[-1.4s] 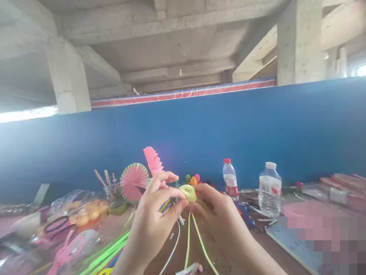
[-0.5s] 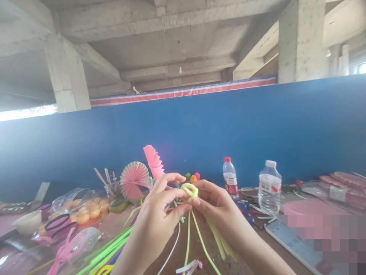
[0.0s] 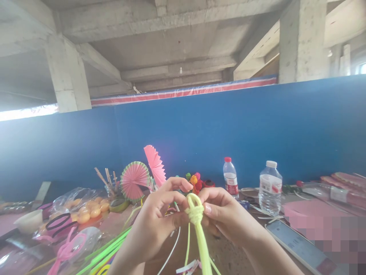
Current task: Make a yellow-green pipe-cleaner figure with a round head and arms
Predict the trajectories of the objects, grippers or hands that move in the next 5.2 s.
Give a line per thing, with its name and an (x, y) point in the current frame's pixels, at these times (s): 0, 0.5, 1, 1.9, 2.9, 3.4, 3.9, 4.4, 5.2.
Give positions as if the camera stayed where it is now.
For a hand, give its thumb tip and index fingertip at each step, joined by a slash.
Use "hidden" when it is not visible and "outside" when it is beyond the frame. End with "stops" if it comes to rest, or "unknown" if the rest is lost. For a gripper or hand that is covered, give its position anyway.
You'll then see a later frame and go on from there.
yellow-green pipe-cleaner figure with round head: (196, 215) (197, 213) (198, 216) (198, 215) (189, 194) (192, 200) (190, 202) (190, 197) (195, 199)
left hand: (191, 211)/(191, 215) (195, 214)/(193, 213) (192, 216)/(193, 218) (196, 215)/(194, 218) (187, 196)/(183, 197) (185, 197)/(190, 197) (187, 202)/(188, 205) (188, 202)/(192, 207) (189, 210)/(202, 216)
right hand: (204, 205)/(200, 209) (200, 199)/(198, 206) (202, 203)/(200, 207) (204, 206)/(199, 211) (194, 195)/(191, 195) (195, 193)/(194, 200) (191, 198)/(192, 199) (194, 196)/(193, 195) (199, 202)/(198, 208)

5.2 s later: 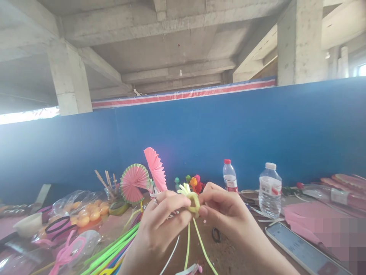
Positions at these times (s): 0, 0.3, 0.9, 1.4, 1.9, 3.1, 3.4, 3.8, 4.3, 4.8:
yellow-green pipe-cleaner figure with round head: (193, 202) (195, 199) (198, 201) (196, 198) (192, 196) (187, 201) (179, 192) (189, 216) (186, 233) (186, 233)
left hand: (187, 213)/(200, 219) (190, 213)/(205, 213) (188, 216)/(204, 213) (191, 211)/(201, 217) (190, 204)/(190, 209) (192, 206)/(179, 193) (182, 193)/(177, 179) (180, 226)/(176, 219) (191, 238)/(192, 234) (187, 235)/(182, 228)
right hand: (197, 206)/(196, 211) (200, 205)/(199, 214) (200, 209)/(206, 218) (199, 205)/(201, 215) (201, 202)/(199, 202) (194, 207)/(192, 194) (193, 202)/(191, 185) (196, 231)/(195, 244) (197, 250)/(197, 252) (201, 249)/(200, 253)

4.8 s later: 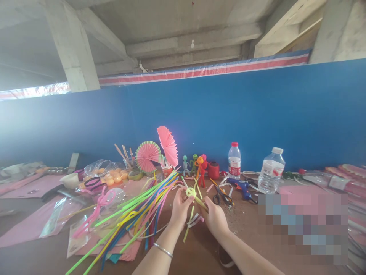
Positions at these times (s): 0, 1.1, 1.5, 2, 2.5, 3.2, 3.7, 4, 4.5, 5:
yellow-green pipe-cleaner figure with round head: (192, 195) (176, 192) (179, 188) (183, 191) (201, 173) (211, 173) (208, 177) (209, 178) (212, 180) (214, 178)
single yellow-green pipe cleaner: (192, 215) (188, 217) (191, 190) (222, 170) (227, 163) (223, 157) (222, 167) (222, 167) (222, 171) (226, 165)
left hand: (194, 195)/(189, 191) (177, 189)/(172, 185) (177, 187)/(175, 188) (180, 188)/(175, 185) (202, 168)/(200, 163) (213, 175)/(211, 171) (209, 174)/(206, 174) (208, 174)/(207, 176) (210, 180)/(209, 181) (212, 176)/(212, 176)
right hand: (203, 206)/(202, 209) (197, 210)/(188, 213) (198, 188)/(194, 191) (225, 167)/(220, 175) (229, 170)/(222, 177) (219, 168)/(215, 176) (218, 177)/(209, 180) (217, 177)/(211, 184) (219, 176)/(214, 184) (218, 185)/(218, 178)

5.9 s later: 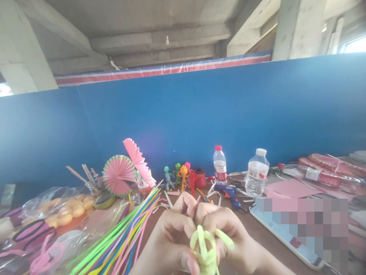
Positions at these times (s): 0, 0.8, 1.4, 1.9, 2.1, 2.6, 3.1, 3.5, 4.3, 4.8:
yellow-green pipe-cleaner figure with round head: (205, 255) (191, 221) (194, 228) (194, 229) (194, 229) (186, 212) (190, 210) stops
single yellow-green pipe cleaner: (224, 238) (215, 200) (219, 229) (220, 223) (220, 223) (224, 234) (203, 204) (202, 207) (204, 211) (202, 207)
left hand: outside/(201, 254) (186, 223)/(194, 233) (190, 236)/(205, 235) (182, 236)/(192, 234) (177, 236)/(184, 230) (183, 208)/(177, 198) (185, 202)/(183, 199) (188, 209)/(187, 207) (192, 213)/(190, 217) (194, 213)/(196, 216)
right hand: (218, 262)/(214, 259) (206, 219)/(197, 214) (203, 227)/(194, 223) (201, 228)/(196, 231) (202, 228)/(198, 231) (223, 198)/(215, 216) (213, 205)/(203, 206) (214, 209)/(207, 211) (212, 212)/(207, 218) (213, 205)/(204, 212)

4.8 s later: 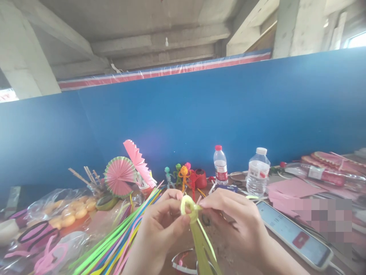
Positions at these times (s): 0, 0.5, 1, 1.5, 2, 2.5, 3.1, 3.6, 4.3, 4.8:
yellow-green pipe-cleaner figure with round head: (190, 211) (191, 212) (191, 212) (192, 213) (190, 215) (189, 215) (190, 221) (190, 223) (186, 203) (190, 211)
single yellow-green pipe cleaner: (199, 207) (250, 199) (246, 196) (242, 199) (236, 196) (199, 215) (200, 210) (199, 214) (179, 173) (196, 146)
left hand: (192, 213)/(194, 217) (192, 213)/(194, 215) (191, 212)/(194, 214) (194, 216)/(196, 212) (193, 220)/(193, 223) (190, 217)/(192, 226) (185, 219)/(193, 216) (188, 216)/(194, 207) (184, 206)/(189, 207) (193, 231)/(192, 211)
right hand: (211, 205)/(201, 212) (210, 207)/(200, 218) (210, 209)/(199, 217) (207, 207)/(201, 219) (204, 209)/(201, 224) (202, 213)/(202, 217) (208, 203)/(204, 209) (202, 205)/(199, 219) (191, 215)/(187, 196) (204, 207)/(199, 197)

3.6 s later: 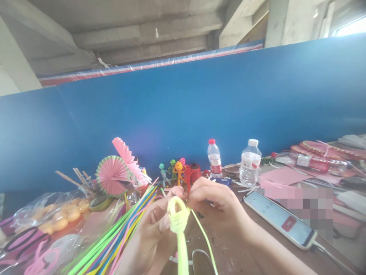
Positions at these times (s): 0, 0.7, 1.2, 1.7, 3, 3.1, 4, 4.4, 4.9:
yellow-green pipe-cleaner figure with round head: (178, 219) (176, 199) (180, 207) (181, 214) (177, 201) (177, 202) (182, 199) stops
single yellow-green pipe cleaner: (189, 209) (169, 170) (184, 141) (159, 157) hidden hidden hidden (175, 241) (178, 243)
left hand: (176, 213)/(183, 203) (174, 203)/(179, 204) (182, 227)/(182, 208) (173, 213)/(181, 221) (177, 204)/(184, 209) (177, 204)/(183, 206) (184, 205)/(175, 191) (182, 208)/(181, 190) (183, 209)/(180, 190)
right hand: (192, 201)/(189, 215) (182, 211)/(177, 192) (193, 203)/(188, 193) (187, 207)/(183, 202) (181, 212)/(188, 197) (182, 210)/(187, 198) (185, 207)/(183, 196) (187, 208)/(183, 193) (186, 207)/(180, 194)

